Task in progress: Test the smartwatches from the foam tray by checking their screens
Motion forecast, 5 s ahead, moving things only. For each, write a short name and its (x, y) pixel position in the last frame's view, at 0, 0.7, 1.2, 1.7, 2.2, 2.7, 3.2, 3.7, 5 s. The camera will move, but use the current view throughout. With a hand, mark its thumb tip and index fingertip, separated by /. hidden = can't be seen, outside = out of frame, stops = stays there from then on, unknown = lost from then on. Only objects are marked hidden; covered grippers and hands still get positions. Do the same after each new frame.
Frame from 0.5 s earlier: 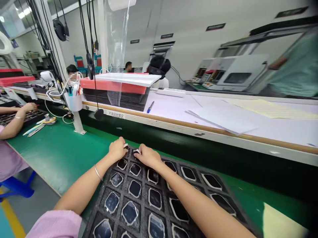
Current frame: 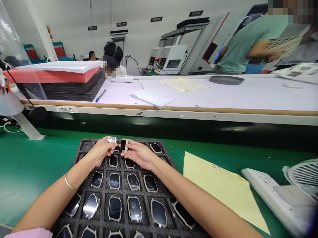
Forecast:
silver smartwatch body: (112, 140) (114, 141) (113, 143) (115, 143) (117, 142) (112, 143) (113, 146) stops
silver smartwatch body: (124, 145) (130, 146) (132, 149) (134, 149) (132, 145) (126, 147) stops
left hand: (121, 143)/(115, 143) (120, 143)/(119, 136) (120, 146)/(118, 139) (122, 145)/(118, 137) (119, 145)/(117, 133) (119, 145)/(116, 134) (119, 148)/(117, 138) (120, 148)/(117, 140) (119, 150)/(117, 141)
right hand: (123, 143)/(122, 143) (132, 146)/(129, 140) (133, 150)/(131, 142) (135, 150)/(130, 142) (135, 146)/(130, 139) (128, 148)/(123, 140) (132, 149)/(125, 140) (132, 148)/(126, 137) (132, 151)/(125, 141)

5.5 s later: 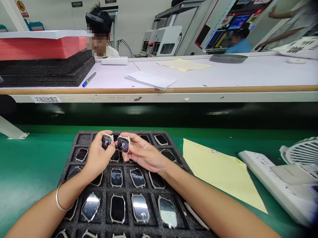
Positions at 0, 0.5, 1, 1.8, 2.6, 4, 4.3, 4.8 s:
silver smartwatch body: (107, 141) (107, 142) (107, 142) (107, 141) (111, 137) (116, 141) stops
silver smartwatch body: (123, 144) (123, 144) (123, 144) (123, 143) (126, 139) stops
left hand: (114, 144)/(112, 134) (115, 143)/(112, 133) (115, 142)/(111, 133) (117, 142)/(112, 133) (111, 133)/(111, 131) (118, 144)/(116, 134) (119, 143)/(116, 135) (120, 146)/(116, 134)
right hand: (129, 147)/(122, 135) (129, 147)/(121, 135) (129, 147)/(121, 135) (128, 147)/(121, 135) (129, 135)/(122, 131) (127, 142)/(124, 134) (127, 144)/(123, 134) (126, 147)/(124, 134)

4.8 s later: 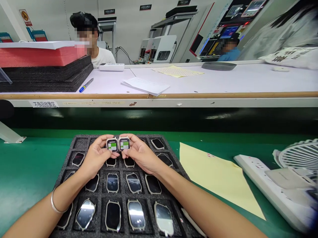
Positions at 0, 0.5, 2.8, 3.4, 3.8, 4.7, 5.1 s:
silver smartwatch body: (112, 145) (114, 147) outside (108, 140) (111, 143) stops
silver smartwatch body: (124, 144) (126, 144) (159, 180) (127, 144) (126, 146) (124, 146) (124, 145)
left hand: (116, 150)/(112, 138) (113, 147)/(114, 140) outside/(139, 181) (111, 145)/(107, 129) (108, 142)/(109, 132) (115, 151)/(110, 133) (115, 151)/(109, 135)
right hand: (122, 151)/(120, 138) (124, 144)/(122, 138) (157, 201)/(159, 161) (127, 148)/(124, 136) (128, 142)/(122, 136) (124, 150)/(121, 139) (125, 152)/(120, 138)

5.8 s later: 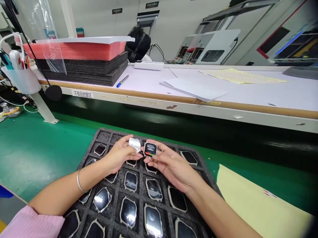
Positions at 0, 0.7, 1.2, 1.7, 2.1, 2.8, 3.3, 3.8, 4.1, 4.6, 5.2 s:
silver smartwatch body: (135, 145) (135, 143) (137, 144) (135, 143) (135, 144) (137, 143) (137, 144) (138, 143) (137, 144) (137, 145) (138, 139)
silver smartwatch body: (150, 150) (151, 150) (151, 150) (153, 149) (152, 148) (152, 148) (152, 149) (159, 146) (168, 140) (181, 141) (162, 143)
left hand: (137, 150)/(134, 136) (139, 150)/(135, 134) (141, 154)/(139, 134) (140, 152)/(134, 135) (142, 154)/(136, 135) (144, 154)/(138, 134) (141, 152)/(139, 136) (142, 150)/(138, 134) (142, 150)/(136, 133) (142, 150)/(139, 138) (141, 144)/(138, 130)
right hand: (150, 154)/(146, 142) (152, 157)/(147, 141) (153, 158)/(148, 142) (153, 157)/(149, 142) (154, 158)/(149, 142) (155, 157)/(150, 141) (155, 159)/(149, 141) (157, 154)/(154, 138) (177, 136)/(167, 133) (190, 141)/(177, 133) (168, 136)/(160, 135)

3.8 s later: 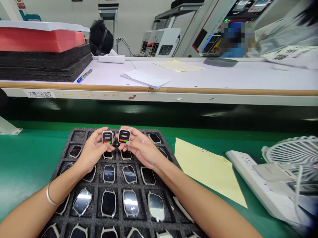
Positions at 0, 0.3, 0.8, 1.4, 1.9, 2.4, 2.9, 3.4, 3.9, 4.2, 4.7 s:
silver smartwatch body: (108, 138) (107, 139) (107, 140) (107, 134) (106, 129) (106, 135) (101, 125) (101, 132) (102, 133) (105, 134) (107, 136)
silver smartwatch body: (124, 136) (130, 130) (138, 128) (129, 133) (126, 133) (125, 136) (123, 125) (118, 133) (118, 132) (118, 134) (120, 136)
left hand: (112, 144)/(108, 129) (112, 144)/(107, 129) (112, 144)/(109, 132) (109, 138)/(107, 126) (111, 137)/(107, 120) (112, 142)/(107, 127) (106, 133)/(102, 118) (107, 139)/(103, 123) (109, 139)/(104, 124) (109, 141)/(106, 125) (109, 137)/(108, 128)
right hand: (123, 144)/(120, 130) (135, 124)/(130, 123) (143, 127)/(135, 122) (132, 125)/(126, 126) (127, 139)/(125, 125) (126, 144)/(123, 129) (124, 133)/(121, 119) (119, 140)/(116, 126) (119, 139)/(116, 126) (120, 141)/(116, 127) (118, 137)/(116, 129)

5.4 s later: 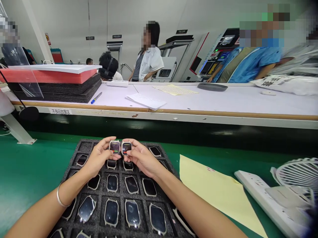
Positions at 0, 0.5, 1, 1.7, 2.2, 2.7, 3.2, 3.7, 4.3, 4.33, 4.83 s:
silver smartwatch body: (115, 147) (111, 146) (110, 149) (113, 146) (113, 131) (104, 69) (100, 43) (103, 99) (110, 155) stops
silver smartwatch body: (127, 147) (126, 148) (123, 150) (126, 147) (129, 139) (139, 62) (138, 42) (142, 94) (127, 156) stops
left hand: (115, 152)/(116, 139) (112, 150)/(110, 139) (112, 153)/(111, 142) (118, 153)/(114, 137) (113, 128)/(113, 122) (100, 54)/(104, 53) (95, 11)/(100, 17) (115, 109)/(106, 78) (116, 162)/(113, 146) stops
right hand: (125, 153)/(123, 142) (125, 151)/(123, 143) (122, 153)/(122, 145) (127, 155)/(124, 141) (131, 128)/(126, 130) (147, 36)/(138, 43) (150, 4)/(136, 13) (140, 108)/(136, 79) (128, 162)/(124, 148) stops

